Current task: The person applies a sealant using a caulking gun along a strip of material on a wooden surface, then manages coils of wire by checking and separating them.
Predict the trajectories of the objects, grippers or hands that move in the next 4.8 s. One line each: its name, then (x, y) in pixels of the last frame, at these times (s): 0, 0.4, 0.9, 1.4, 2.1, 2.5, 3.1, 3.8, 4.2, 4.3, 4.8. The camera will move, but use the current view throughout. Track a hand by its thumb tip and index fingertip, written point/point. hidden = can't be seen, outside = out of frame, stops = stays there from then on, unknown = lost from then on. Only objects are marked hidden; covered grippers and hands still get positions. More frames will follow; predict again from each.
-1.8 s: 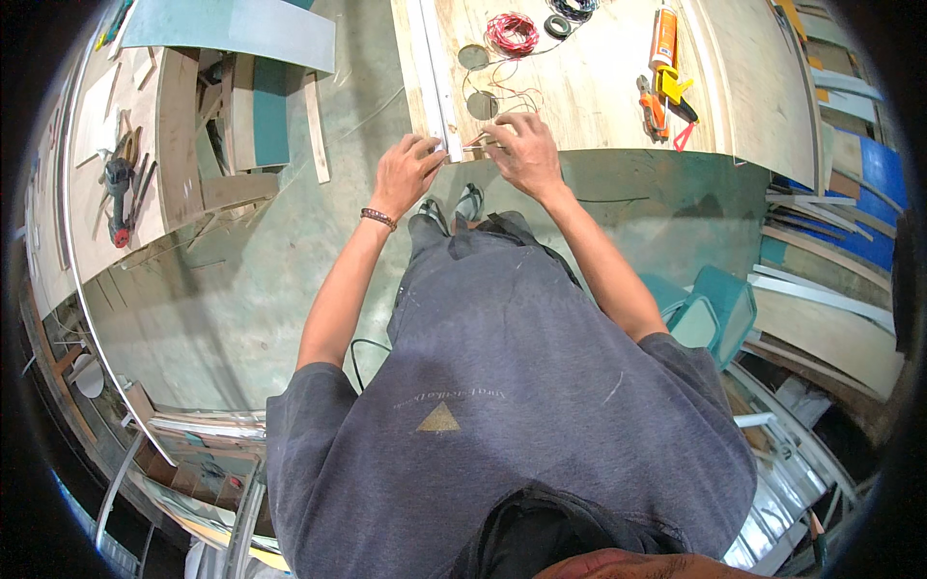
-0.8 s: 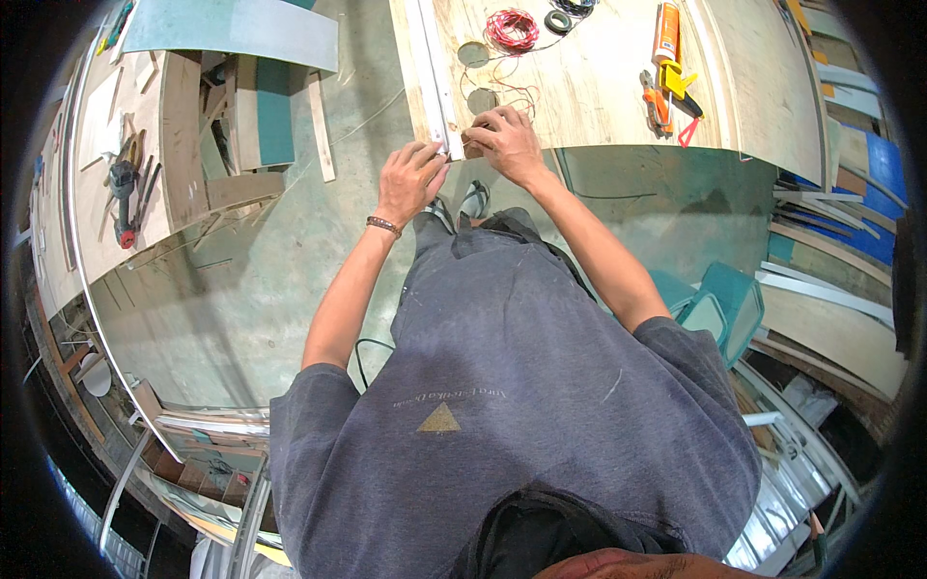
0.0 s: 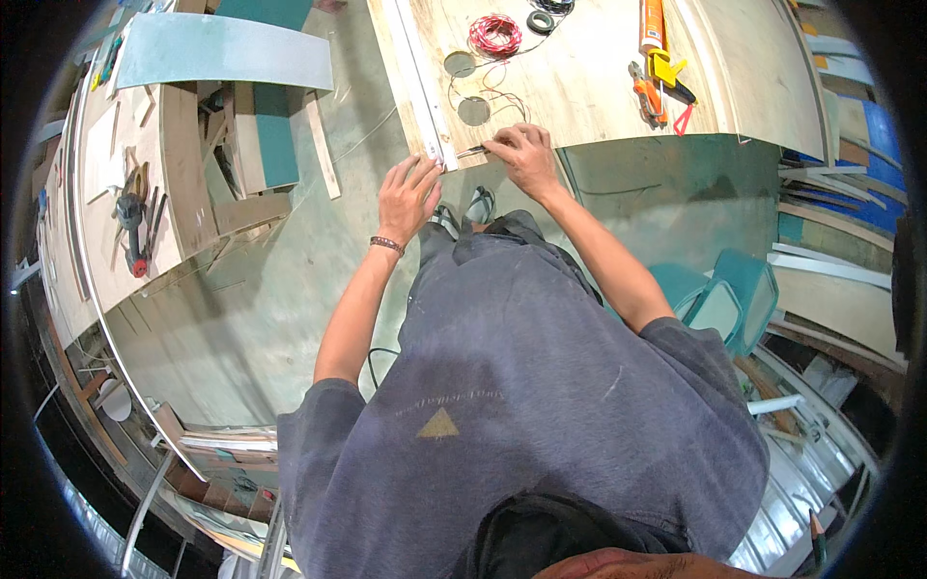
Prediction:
left hand: (437, 185)/(440, 168) (437, 182)/(437, 164) (517, 188)/(512, 143) (506, 174)/(507, 140) (374, 130)/(376, 96) (145, 129)/(141, 127) (133, 110)/(121, 122) (138, 108)/(125, 121) (135, 116)/(122, 126) (132, 117)/(120, 126) (106, 102)/(105, 111)
right hand: (503, 154)/(488, 145) (527, 149)/(517, 138) (551, 139)/(535, 124) (557, 127)/(563, 121) (528, 72)/(533, 70) outside unknown

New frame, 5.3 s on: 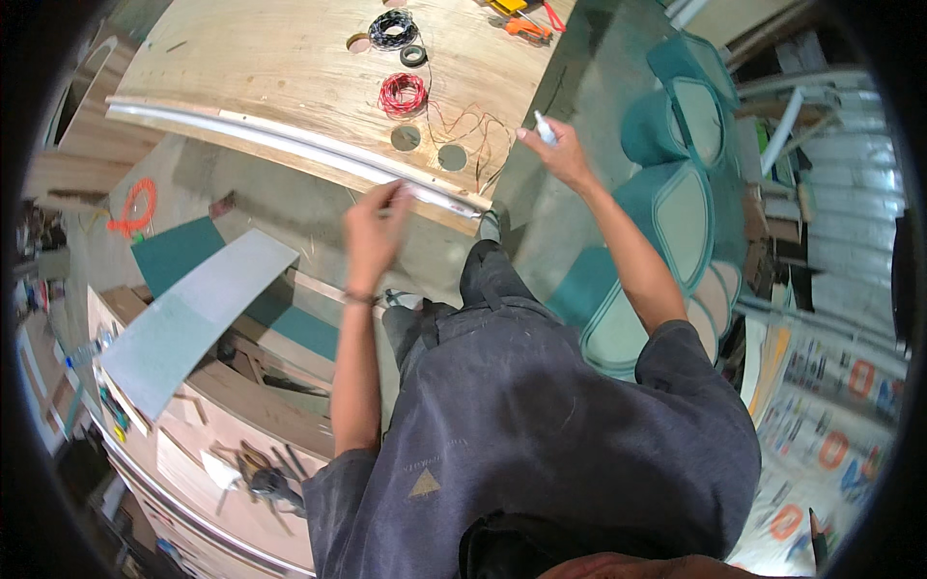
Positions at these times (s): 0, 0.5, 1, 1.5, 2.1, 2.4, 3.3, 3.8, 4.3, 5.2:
small white glue bottle: (545, 129) (503, 143) (508, 145) (503, 143) (497, 145) (497, 147) (495, 133) (507, 125) (515, 139) (512, 135)
left hand: (401, 197)/(391, 182) (486, 168)/(472, 153) (493, 178)/(491, 160) (495, 170)/(489, 156) (520, 162)/(491, 159) (518, 161)/(488, 158) (518, 164)/(492, 148) stops
right hand: (518, 134)/(533, 142) (500, 147)/(484, 144) (504, 145)/(495, 147) (503, 147)/(496, 143) (498, 148)/(490, 146) (496, 144)/(490, 148) (497, 138)/(489, 139) (513, 131)/(509, 129) (521, 152)/(507, 138) (517, 147)/(504, 136)

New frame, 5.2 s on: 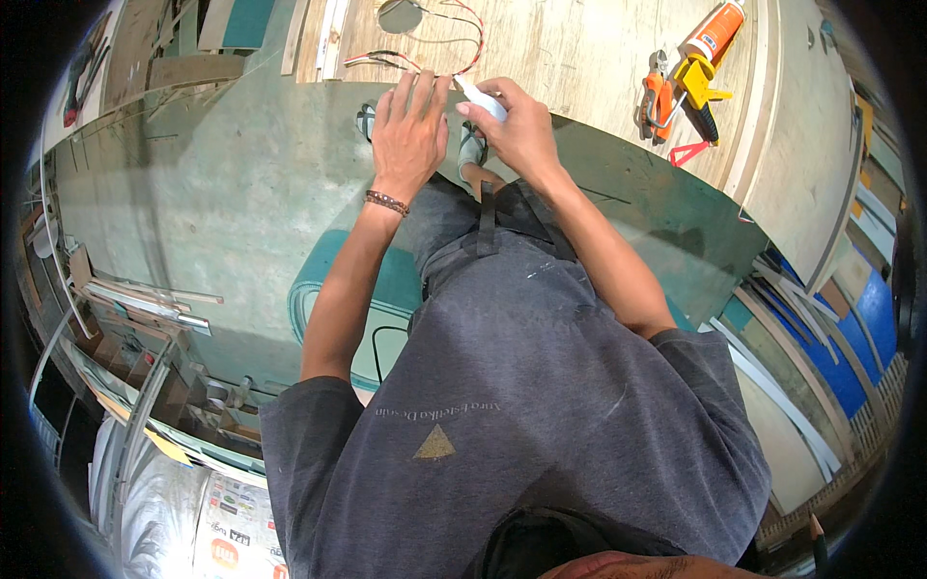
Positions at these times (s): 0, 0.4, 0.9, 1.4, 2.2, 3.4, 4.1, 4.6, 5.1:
small white glue bottle: (482, 100) (506, 58) (486, 48) (482, 53) (476, 58) (524, 42) (571, 81) (614, 78) outside
left hand: (440, 118)/(447, 76) (439, 117)/(447, 76) (438, 117)/(447, 75) (439, 117)/(446, 76) (437, 117)/(446, 76) (429, 124)/(441, 77) (434, 116)/(432, 74) (528, 100)/(533, 69) (566, 73)/(517, 26)
right hand: (462, 108)/(479, 92) (490, 65)/(487, 46) (478, 59)/(472, 44) (482, 62)/(469, 47) (481, 63)/(468, 48) (538, 60)/(526, 39) (547, 79)/(565, 72) (576, 71)/(591, 73) outside

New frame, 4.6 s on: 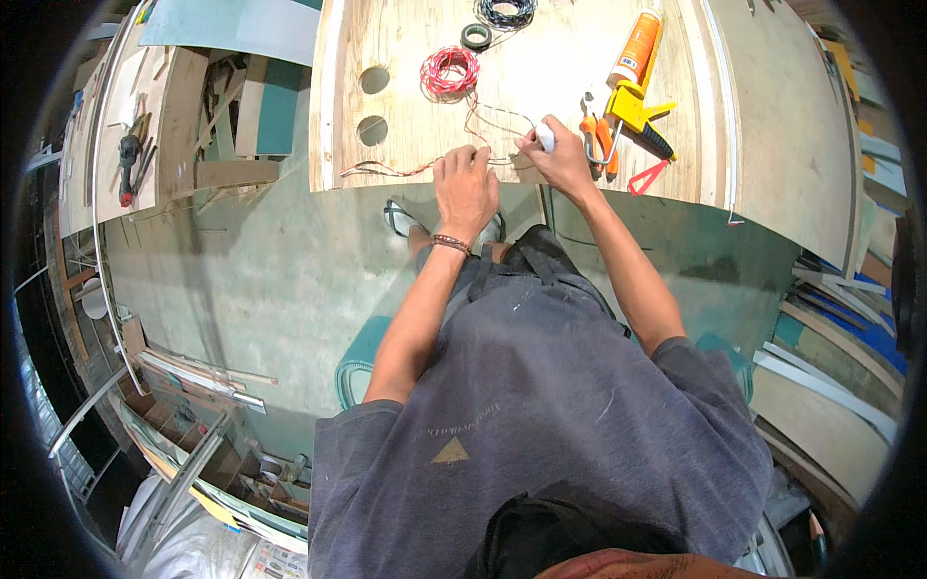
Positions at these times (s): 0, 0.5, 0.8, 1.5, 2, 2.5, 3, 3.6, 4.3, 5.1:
small white glue bottle: (543, 135) (584, 36) stops
red and white wire coil: (449, 71) (449, 71) (449, 71) (495, 7) (509, 20) (494, 5) (785, 197) (759, 194) (695, 166) (697, 153)
black and white wire coil: (504, 9) (504, 9) (504, 9) (504, 9) (506, 3) outside (765, 163) (768, 170) (695, 144) (692, 161)
left hand: (491, 175)/(486, 148) (516, 142)/(464, 114) (502, 116)/(452, 111) (505, 140)/(493, 141) (517, 152)/(506, 148) (518, 152)/(506, 152) (519, 154)/(495, 168) (477, 144)/(467, 149) (682, 163)/(678, 164) (682, 135)/(684, 145)
right hand: (520, 138)/(536, 136) (563, 34)/(578, 38) (572, 37)/(591, 33) (511, 5)/outside (508, 22)/(509, 18) (502, 7)/(518, 8) (774, 191)/(782, 170) (747, 189)/(771, 172) (694, 156)/(694, 149) (698, 158)/(694, 149)

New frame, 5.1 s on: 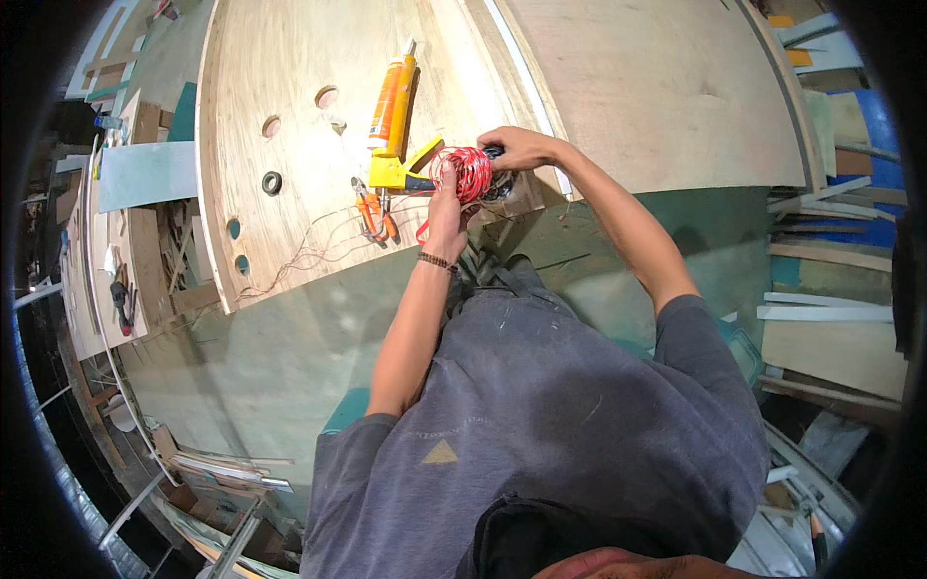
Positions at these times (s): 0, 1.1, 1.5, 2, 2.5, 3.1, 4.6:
red and white wire coil: (462, 174) (445, 293) (452, 279) (462, 255) (472, 247) (543, 156) (621, 133)
black and white wire coil: (495, 174) (629, 231) (673, 173) (623, 127) stops
left hand: (446, 164)/(468, 166) (412, 275)/(431, 269) (420, 266)/(436, 254) (429, 249)/(442, 231) (434, 244)/(455, 223) (417, 215)/(437, 216) (446, 203)/(439, 202)
right hand: (490, 171)/(489, 162) (631, 224)/(626, 212) (680, 169)/(660, 157) (624, 111)/(611, 100) (529, 212)/(523, 201) (541, 151)/(531, 150) (641, 122)/(634, 113)

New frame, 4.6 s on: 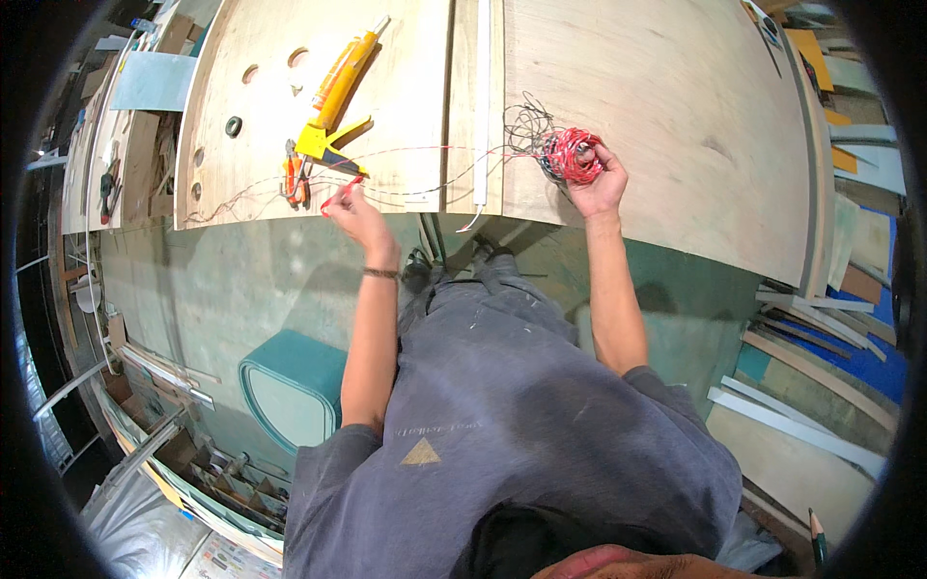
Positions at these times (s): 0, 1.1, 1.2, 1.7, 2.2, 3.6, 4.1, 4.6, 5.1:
red and white wire coil: (575, 156) (558, 170) (552, 175) (538, 183) (527, 189) (530, 184) (534, 181) (530, 178) (528, 196)
left hand: (359, 179)/(359, 177) (523, 162)/(527, 168) (517, 162)/(523, 169) (536, 178)/(517, 166) (523, 180)/(510, 165) (519, 181)/(508, 160) (522, 182)/(508, 159) (515, 185)/(510, 161) (511, 204)/(518, 190)
right hand: (603, 151)/(597, 139) (580, 157)/(574, 168) (577, 161)/(568, 171) (568, 168)/(572, 161) (551, 167)/(549, 166) (546, 177)/(540, 175) (546, 173)/(543, 179) (546, 174)/(540, 181) (542, 175)/(538, 167)

